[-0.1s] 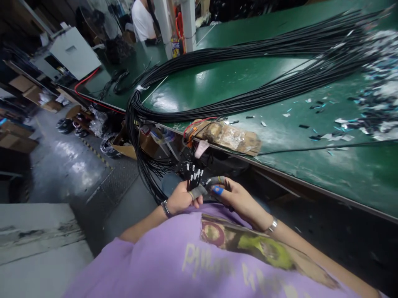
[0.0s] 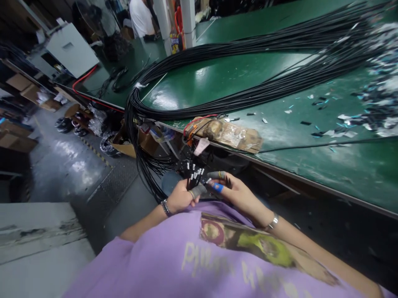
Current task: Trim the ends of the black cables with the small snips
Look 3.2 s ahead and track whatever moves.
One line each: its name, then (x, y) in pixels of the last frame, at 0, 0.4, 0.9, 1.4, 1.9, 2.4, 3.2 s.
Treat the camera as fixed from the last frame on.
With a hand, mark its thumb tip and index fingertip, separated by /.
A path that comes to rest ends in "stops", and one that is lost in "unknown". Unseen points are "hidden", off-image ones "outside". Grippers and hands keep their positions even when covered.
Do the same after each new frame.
bunch of black cables: (194, 179) (197, 187) (190, 180) (187, 176) (180, 171) (179, 174) (184, 177)
small dark snips: (226, 181) (223, 183) (219, 182) (215, 181) (219, 187) (204, 180) (215, 180)
left hand: (209, 187)/(197, 197) (214, 205)/(211, 201) (206, 182)/(196, 190) (205, 182)/(197, 195) (198, 177)/(192, 185) (194, 180)/(191, 187) (202, 184)/(195, 195)
right hand: (210, 183)/(209, 179) (209, 190)/(217, 194) (202, 203)/(211, 205) (202, 183)/(205, 183) (206, 188)/(210, 200) (206, 186)/(201, 182) (203, 185)/(202, 185)

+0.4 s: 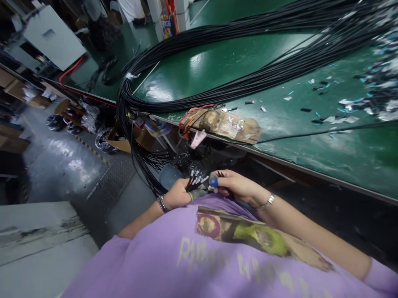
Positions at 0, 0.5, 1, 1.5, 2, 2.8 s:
bunch of black cables: (195, 181) (188, 174) (184, 171) (177, 166) (176, 168) (181, 172)
small dark snips: (221, 175) (217, 175) (212, 174) (217, 179) (202, 173) (213, 173)
left hand: (212, 198)/(209, 194) (203, 176)/(194, 184) (202, 176)/(195, 189) (195, 171)/(189, 179) (192, 174)/(189, 181) (200, 178)/(193, 189)
right hand: (207, 183)/(215, 186) (200, 197)/(209, 198) (200, 177)/(203, 177) (204, 181)/(208, 192) (204, 179)/(199, 175) (201, 178)/(200, 178)

